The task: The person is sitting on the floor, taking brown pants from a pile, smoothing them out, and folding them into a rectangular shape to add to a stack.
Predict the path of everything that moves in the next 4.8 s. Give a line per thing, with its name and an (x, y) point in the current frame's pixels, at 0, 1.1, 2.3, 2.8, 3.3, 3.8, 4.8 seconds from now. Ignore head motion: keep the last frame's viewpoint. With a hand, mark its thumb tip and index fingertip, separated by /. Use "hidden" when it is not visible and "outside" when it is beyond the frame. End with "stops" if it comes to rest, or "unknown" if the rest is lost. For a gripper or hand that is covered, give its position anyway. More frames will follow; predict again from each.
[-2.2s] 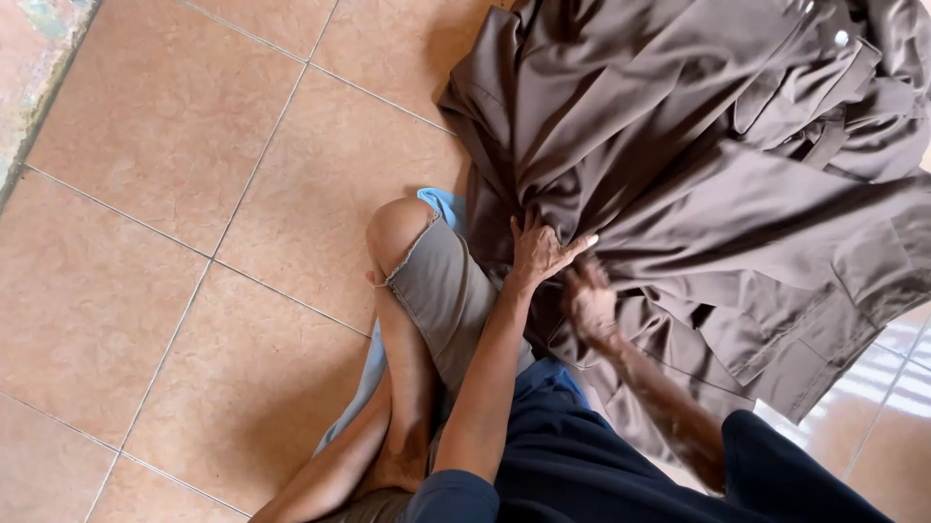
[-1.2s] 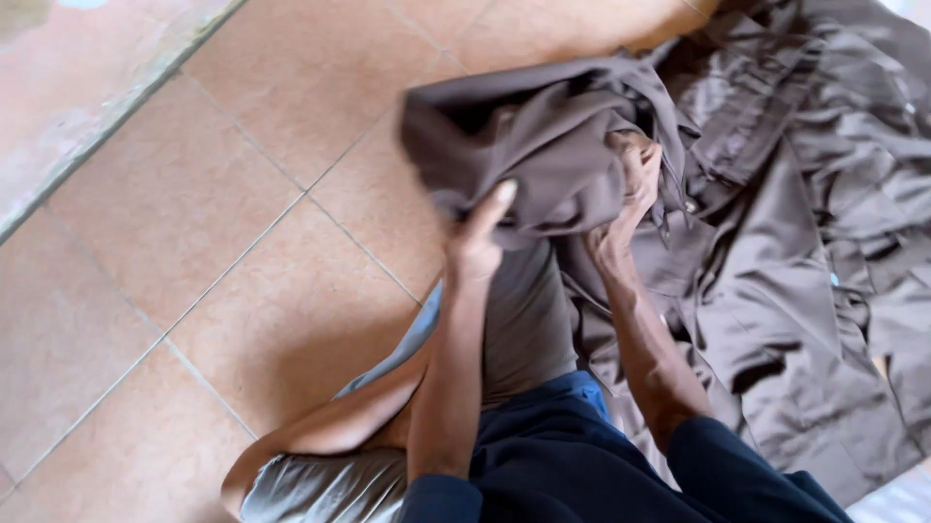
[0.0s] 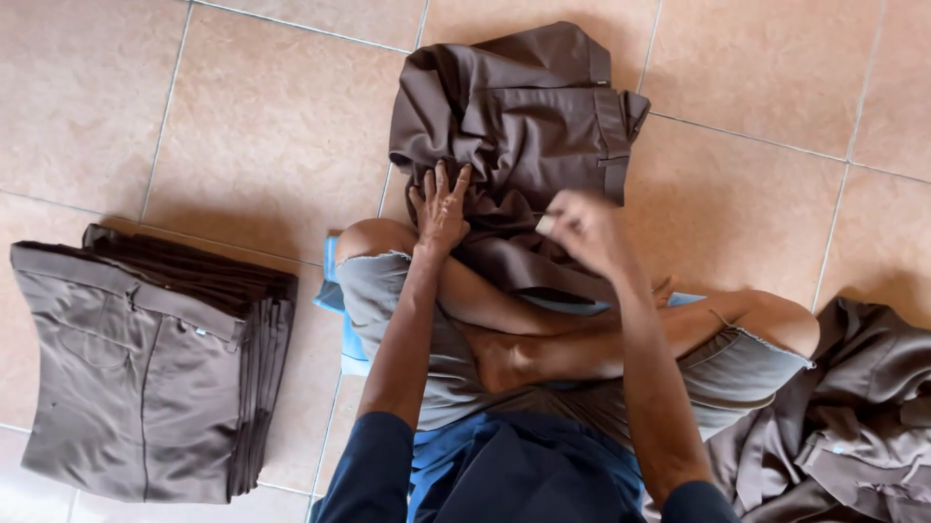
brown pants: (512, 160) (477, 178) (512, 167) (540, 202) (536, 191) (535, 198) (538, 230)
left hand: (460, 226)/(465, 165) (543, 204)/(517, 160) (446, 211)/(458, 191) (559, 300)/(550, 288) (506, 217)/(498, 192) (504, 225)/(492, 206) (616, 312)/(625, 269)
right hand: (548, 228)/(549, 219) (606, 244)/(625, 238) (606, 237)/(603, 200) (613, 187)/(624, 183) (597, 168)/(604, 152) (624, 183)/(627, 183) (612, 298)/(600, 293)

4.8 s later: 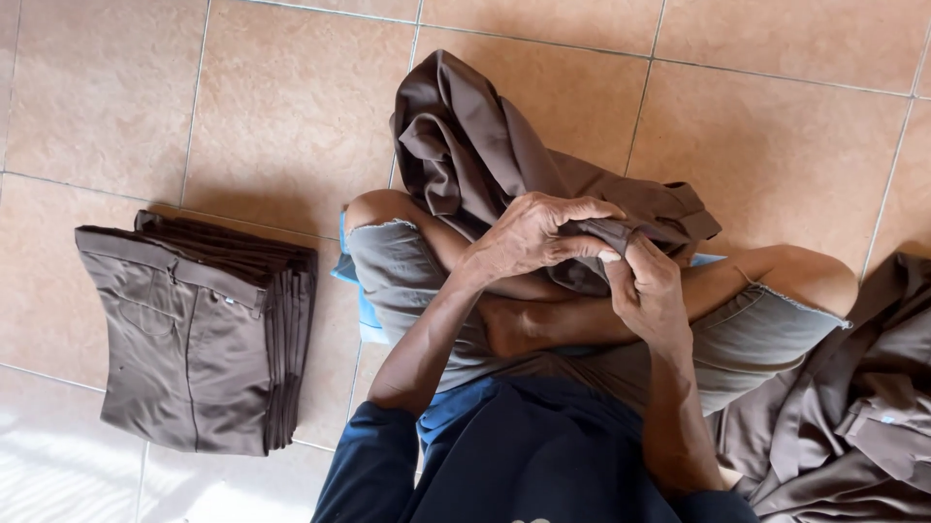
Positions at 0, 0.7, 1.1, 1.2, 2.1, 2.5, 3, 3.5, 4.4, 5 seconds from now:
brown pants: (531, 182) (543, 170) (530, 161) (543, 156) (546, 173) (547, 167) (520, 155) (539, 106) (591, 119) (594, 119)
left hand: (607, 261)/(617, 218) (470, 131)/(466, 128) (456, 109)/(462, 109) (498, 98)/(497, 95) (605, 220)/(623, 210) (617, 264)/(631, 218) (614, 160)/(608, 138) (425, 55)/(413, 51) (367, 122)/(362, 124) (370, 119)/(371, 123)
right hand: (611, 252)/(599, 249) (640, 212)/(646, 199) (608, 243)/(611, 237) (627, 239)/(630, 225) (627, 253)/(627, 239) (632, 240)/(637, 226) (492, 246)/(494, 229) (592, 202)/(584, 186) (723, 200)/(737, 200) (660, 158)/(653, 137)

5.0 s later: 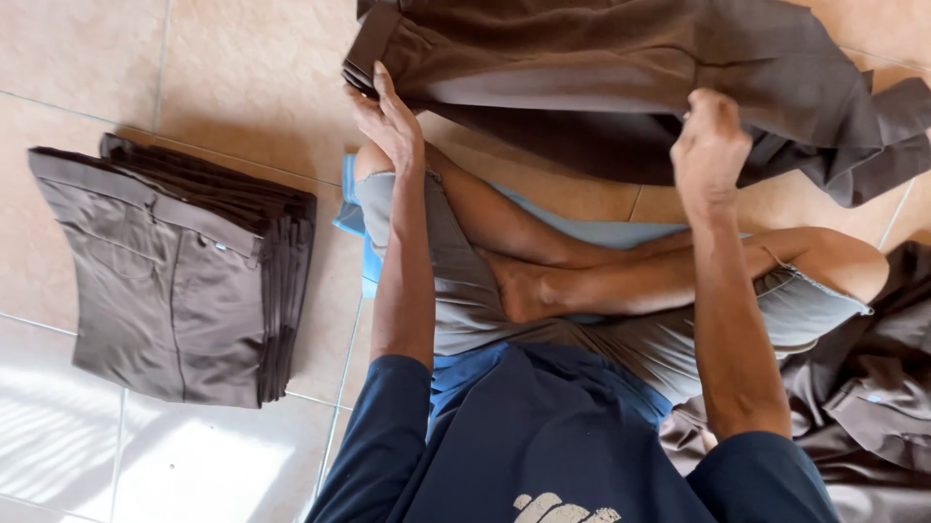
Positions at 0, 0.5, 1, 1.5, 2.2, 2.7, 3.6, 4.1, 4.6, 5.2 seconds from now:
brown pants: (626, 80) (635, 91) (644, 88) (653, 76) (554, 74) (568, 19) (557, 56) (548, 75) (553, 71) (538, 66)
left hand: (373, 71)/(373, 75) (357, 67)/(350, 68) (362, 63)/(337, 71) (640, 147)/(645, 131) (422, 11)/outside (352, 24)/outside (465, 115)/(457, 81) (486, 107)/(470, 81) (467, 47)/(465, 41) (454, 43)/(445, 35)
right hand: (690, 125)/(687, 102) (659, 169)/(661, 155) (691, 161)/(692, 140) (700, 142)/(697, 124) (745, 123)/(756, 104) (821, 113)/(861, 75) (750, 122)/(750, 139) (725, 135)/(744, 134) (748, 124)/(762, 123) (725, 125)/(745, 124)

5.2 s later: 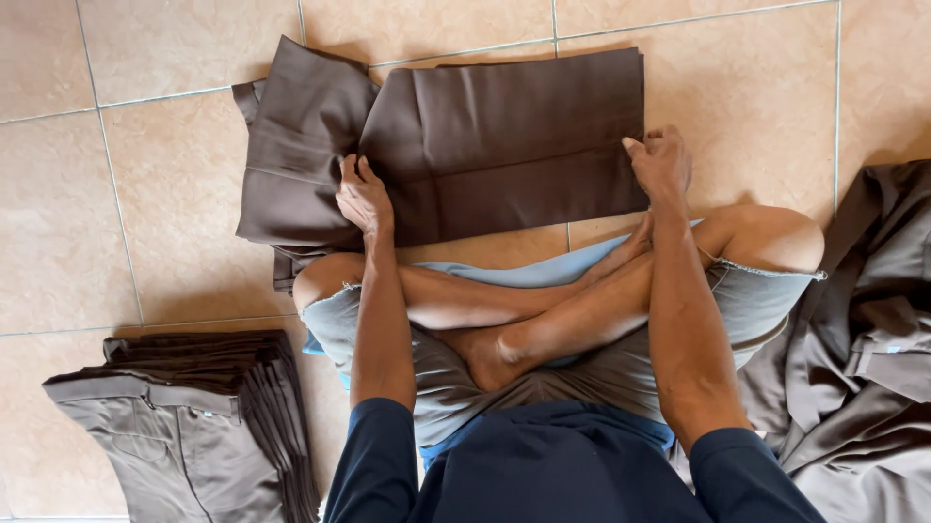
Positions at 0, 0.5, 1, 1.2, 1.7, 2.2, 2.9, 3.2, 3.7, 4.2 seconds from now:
brown pants: (444, 153) (460, 146) (458, 153) (448, 158) (443, 159) (446, 164) (403, 163) (441, 152) (459, 152) (449, 155)
left hand: (364, 160)/(354, 156) (439, 185)/(415, 155) (458, 199)/(439, 161) (468, 207)/(458, 169) (464, 201)/(453, 164) (486, 230)/(476, 209) (456, 183)/(459, 186) (464, 199)/(460, 194) (467, 211)/(465, 202) (537, 153)/(532, 158)
right hand: (633, 144)/(651, 137) (639, 133)/(659, 133) (652, 139)/(681, 130) (523, 190)/(519, 149) (635, 146)/(655, 145) (650, 126)/(664, 123) (549, 153)/(573, 148) (640, 122)/(650, 120) (590, 159)/(608, 129) (549, 175)/(546, 164)

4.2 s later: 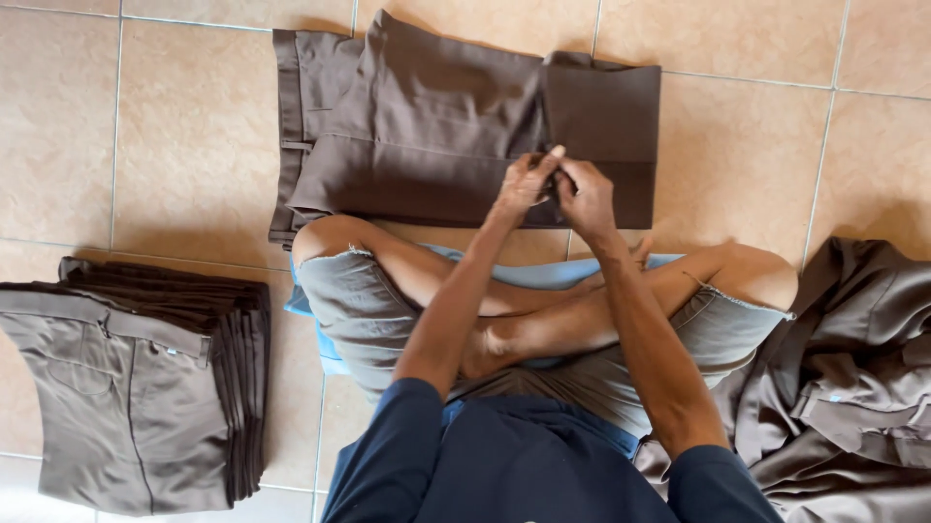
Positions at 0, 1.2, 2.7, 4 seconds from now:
brown pants: (468, 138) (453, 138) (464, 132) (457, 120)
left hand: (554, 151)/(545, 157) (480, 173)/(458, 165) (476, 165)/(447, 129) (472, 161)/(445, 128)
right hand: (562, 174)/(561, 163) (624, 139)/(642, 151) (644, 139)/(660, 139) (680, 88)/(682, 91)

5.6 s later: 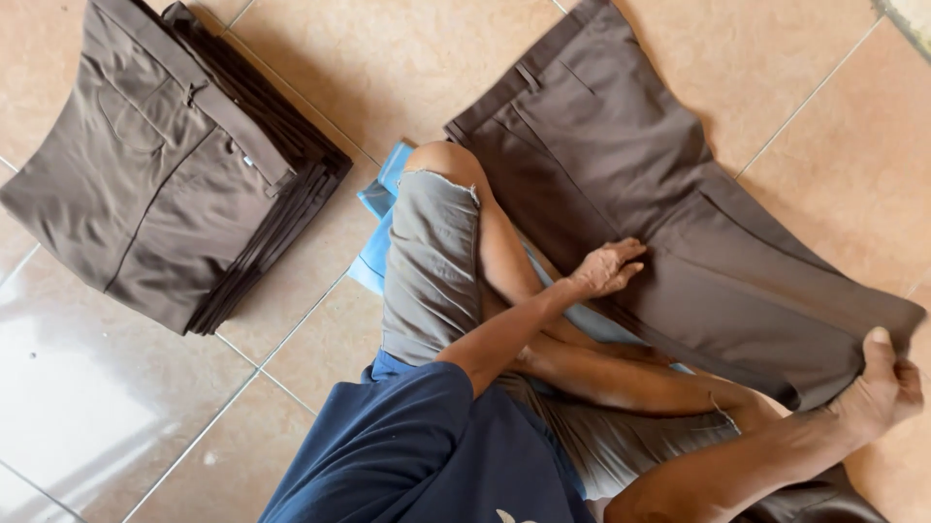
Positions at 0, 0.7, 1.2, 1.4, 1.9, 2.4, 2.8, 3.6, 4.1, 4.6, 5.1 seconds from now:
brown pants: (662, 218) (589, 132) (602, 145) (621, 159) (632, 162) (631, 172) (635, 157) (616, 165) (764, 91) (638, 152) (640, 164)
left hand: (637, 265)/(640, 246) (594, 204)/(620, 216) (594, 253)/(590, 246) (573, 185)/(575, 185) (551, 122)/(533, 106) (536, 128)/(530, 126) (550, 135)/(527, 116) (551, 149)/(534, 119) (804, 94)/(834, 73) (588, 250)/(601, 242) (556, 197)/(542, 170)
right hand: (885, 338)/(883, 344) (652, 202)/(668, 208) (660, 222)/(678, 239) (680, 240)/(675, 251) (708, 254)/(677, 252) (688, 234)/(728, 236) (675, 189)/(721, 182) (664, 198)/(701, 192) outside (647, 238)/(649, 245) (626, 240)/(626, 256)

